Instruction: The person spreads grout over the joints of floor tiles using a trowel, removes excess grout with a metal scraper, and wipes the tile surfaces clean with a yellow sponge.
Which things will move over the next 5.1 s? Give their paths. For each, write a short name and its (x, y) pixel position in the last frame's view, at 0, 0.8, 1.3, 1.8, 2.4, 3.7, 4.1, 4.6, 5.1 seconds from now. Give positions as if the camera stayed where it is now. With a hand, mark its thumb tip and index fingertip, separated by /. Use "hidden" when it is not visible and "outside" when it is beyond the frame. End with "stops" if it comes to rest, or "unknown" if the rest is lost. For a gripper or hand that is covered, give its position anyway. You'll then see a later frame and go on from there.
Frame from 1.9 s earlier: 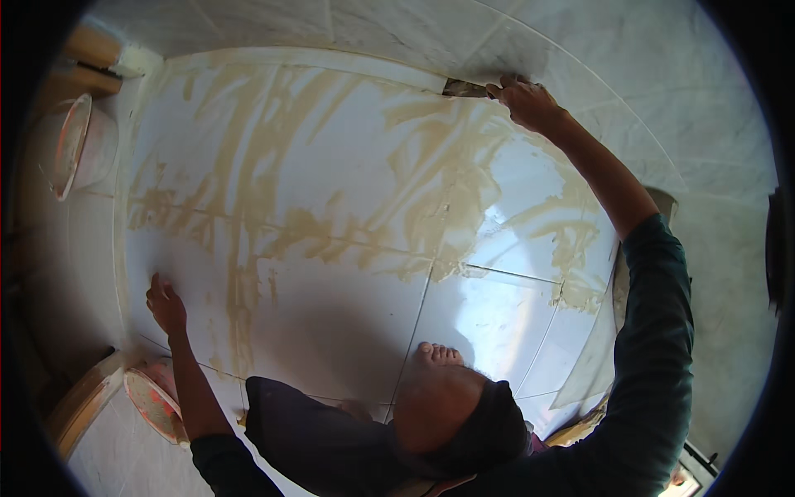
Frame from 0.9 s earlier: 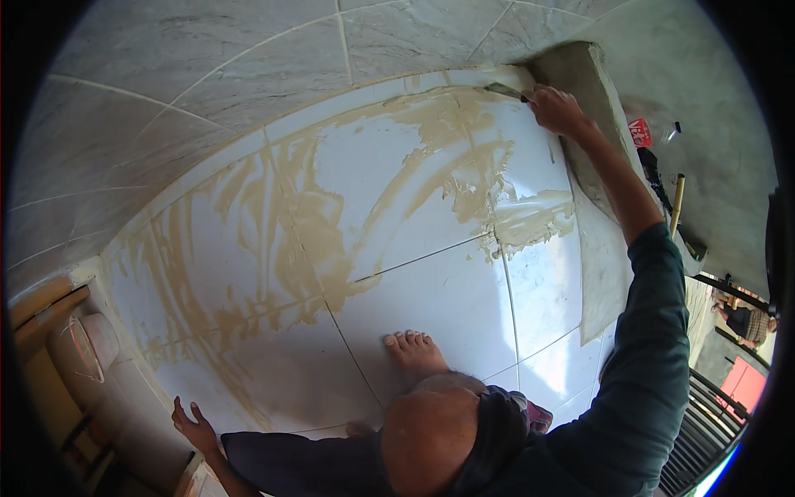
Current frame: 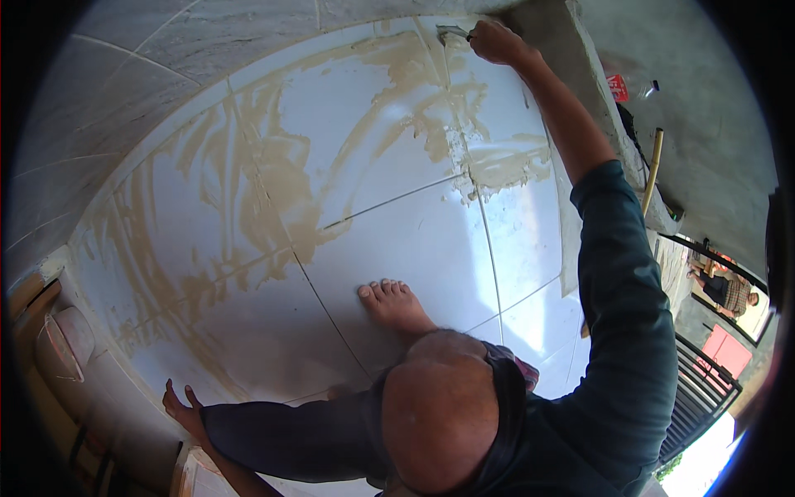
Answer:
metal scraper with black and red handle: (461, 34) (491, 177) (419, 199) (238, 403) (248, 398) (245, 399) (315, 432) (319, 450) (304, 448)
yellow sponge: hidden hidden (289, 436) (289, 436) (289, 436) (289, 436) (289, 436) (170, 420) (184, 377)
orange bucket of murky water: (68, 344) (68, 344) (68, 344) (68, 344) (68, 344) (165, 399) (182, 410) stops
left hand: (184, 388)/(166, 380) (178, 370)/(162, 362) (207, 380)/(190, 368) (242, 400)/(245, 384) (256, 403)/(255, 396) (256, 404)/(251, 399) (325, 439)/(322, 428) (325, 453)/(325, 443) (309, 456)/(310, 441)
right hand: (475, 41)/(479, 44) (507, 204)/(505, 196) (444, 225)/(436, 211) (249, 417)/(242, 405) (133, 391)/(122, 374) (171, 379)/(171, 375) (262, 421)/(247, 400) (184, 404)/(165, 408) (193, 373)/(188, 363)

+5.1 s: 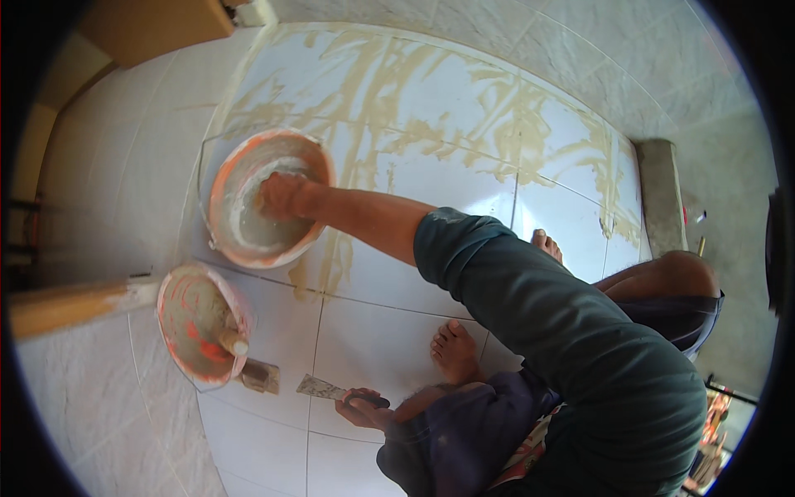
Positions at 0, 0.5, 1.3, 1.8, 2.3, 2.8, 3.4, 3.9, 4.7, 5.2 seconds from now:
metal scraper with black and red handle: (338, 393) (342, 356) (406, 260) (477, 248) (479, 244) (489, 243) (493, 241) (501, 228) (497, 222) (537, 244)
yellow sponge: (262, 198) (390, 211) (588, 248) (601, 268) (623, 252) (618, 243) (615, 230) (591, 321) (614, 328) (579, 324)
left hand: (348, 401)/(344, 390) (353, 361)/(347, 351) (410, 278)/(399, 265) (479, 265)/(471, 254) (483, 263)/(476, 251) (491, 262)/(485, 253) (495, 259)/(488, 249) (502, 244)/(495, 232) (497, 237)/(488, 225) (535, 257)/(527, 243)
right hand: (270, 208)/(269, 198) (259, 214)/(258, 203) (573, 253)/(576, 261) (599, 264)/(597, 274) (625, 232)/(620, 243) (612, 250)/(618, 239) (617, 239)/(619, 229) (594, 325)/(592, 315) (611, 331)/(611, 331) (582, 327)/(582, 330)

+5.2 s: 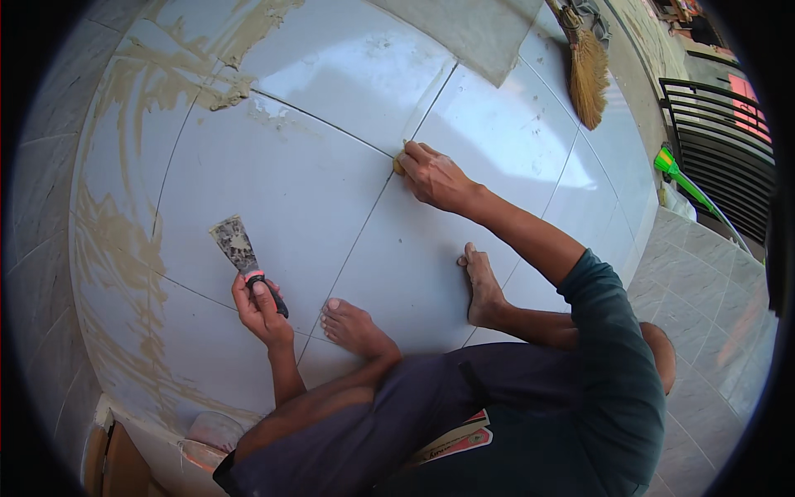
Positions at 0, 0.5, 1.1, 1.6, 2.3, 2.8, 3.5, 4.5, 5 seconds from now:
metal scraper with black and red handle: (246, 262) (259, 266) (285, 247) (436, 72) (435, 83) (439, 86) (441, 81) (433, 79) (443, 80)
yellow sponge: (400, 163) (423, 112) (421, 115) (512, 136) (494, 151) (482, 144) (469, 158) (449, 76) (501, 88)
left hand: (254, 286)/(245, 272) (269, 283)/(260, 269) (298, 264)/(290, 253) (429, 92)/(424, 81) (426, 100)/(423, 90) (432, 102)/(426, 92) (433, 105)/(429, 96) (428, 98)/(422, 86) (436, 98)/(432, 89)
right hand: (411, 153)/(417, 153) (435, 119)/(434, 113) (439, 123)/(436, 112) (523, 126)/(520, 122) (510, 138)/(504, 136) (497, 133)/(491, 131) (484, 145)/(478, 143) (463, 76)/(467, 68) (505, 84)/(509, 85)

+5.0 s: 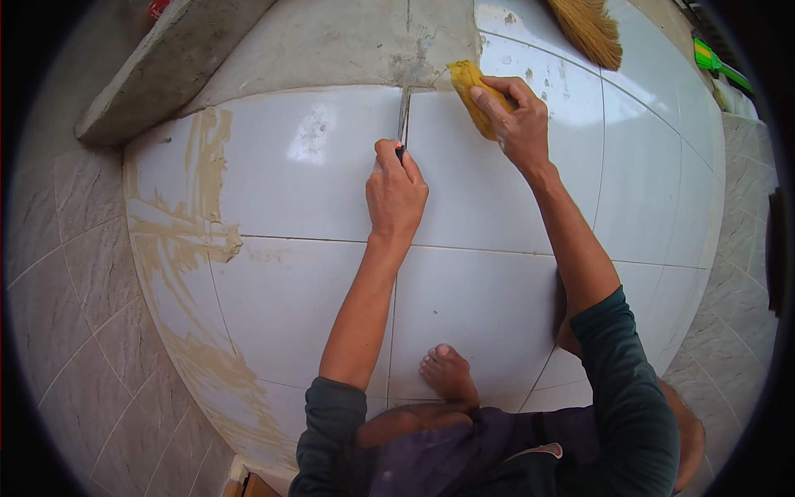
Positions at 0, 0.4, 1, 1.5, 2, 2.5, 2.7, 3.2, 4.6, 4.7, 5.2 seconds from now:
metal scraper with black and red handle: (404, 129) (369, 119) (294, 266) (337, 397) (393, 315) (397, 209) (393, 272) (384, 449) (496, 480) (493, 480) (401, 430)
yellow sponge: (475, 96) (425, 91) outside (396, 153) (388, 189) (481, 85) (449, 115) (369, 363) (374, 407) (381, 419) (364, 332)
left hand: (408, 154)/(396, 149) (381, 147)/(368, 142) (307, 282)/(299, 281) (355, 404)/(348, 402) (404, 345)/(390, 345) (399, 236)/(395, 233) (394, 301)/(392, 297) (399, 455)/(392, 456) (511, 483)/(507, 483) (506, 481)/(502, 481) (418, 436)/(412, 437)
right hand: (476, 91)/(484, 84) (433, 103)/(437, 83) (419, 1)/outside (429, 149)/(395, 148) (411, 179)/(389, 176) (482, 74)/(468, 62) (447, 104)/(429, 93) (377, 351)/(361, 357) (392, 394)/(380, 398) (396, 402)/(385, 407) (369, 328)/(360, 331)

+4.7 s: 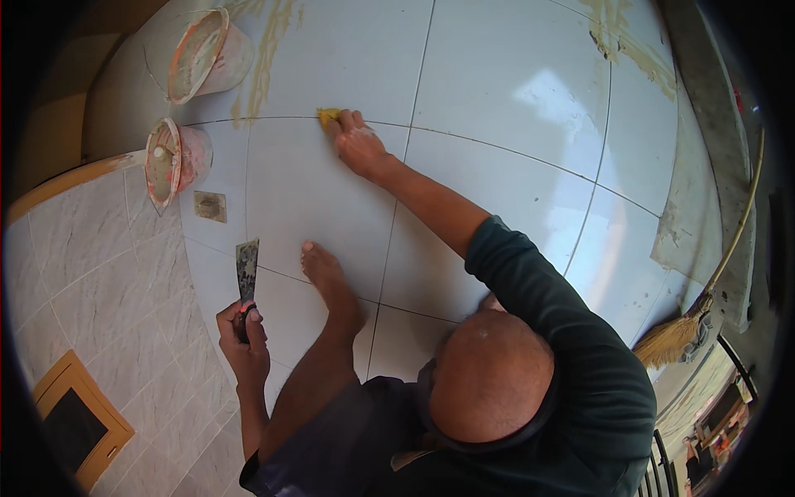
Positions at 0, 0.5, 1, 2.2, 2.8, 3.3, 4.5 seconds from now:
metal scraper with black and red handle: (246, 290) (327, 142) (242, 166) (253, 177) (246, 167) (239, 169) (241, 176)
yellow sponge: (329, 117) (532, 131) (267, 104) hidden (181, 66) (299, 94) (458, 39)
left hand: (250, 311)/(244, 304) (310, 165)/(305, 157) (240, 185)/(239, 182) (255, 190)/(258, 185) (250, 184)/(251, 178) (246, 180)/(246, 175) (247, 187)/(245, 180)
right hand: (355, 137)/(349, 123) (544, 140)/(537, 129) (290, 118)/(269, 108) (245, 55)/(252, 48) (162, 94)/(186, 79) (299, 103)/(311, 99) (455, 30)/(469, 37)

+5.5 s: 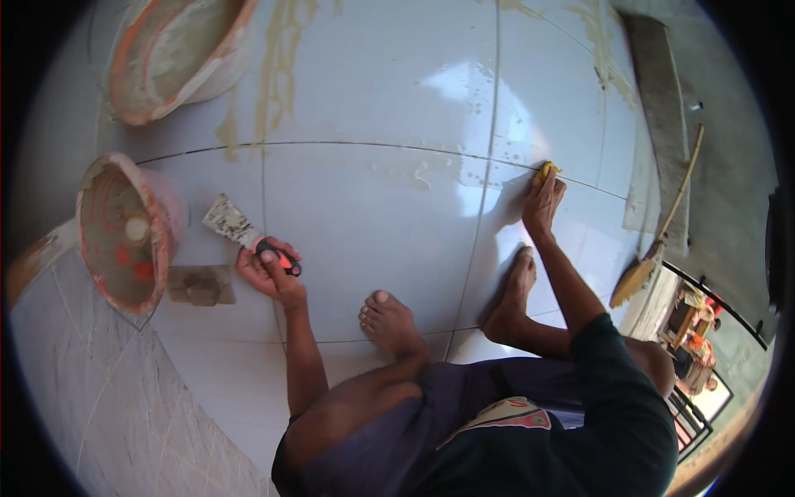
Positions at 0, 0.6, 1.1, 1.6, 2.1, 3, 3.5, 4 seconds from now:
metal scraper with black and red handle: (248, 236) (254, 327) (255, 192) (260, 244) (290, 392) (292, 371) (269, 301) (265, 305)
yellow sponge: (547, 171) (268, 159) (328, 67) (324, 114) (275, 211) (294, 309) (306, 181) (270, 146)
left hand: (263, 254)/(250, 244) (269, 345)/(256, 339) (263, 223)/(252, 214) (264, 271)/(255, 266) (306, 400)/(297, 398) (309, 385)/(298, 382) (290, 329)/(277, 314) (282, 336)/(271, 322)
right hand: (532, 176)/(547, 161) (282, 196)/(261, 168) (332, 81)/(320, 64) (330, 125)/(319, 103) (293, 226)/(276, 210) (314, 300)/(295, 298) (319, 180)/(304, 169) (284, 168)/(267, 151)

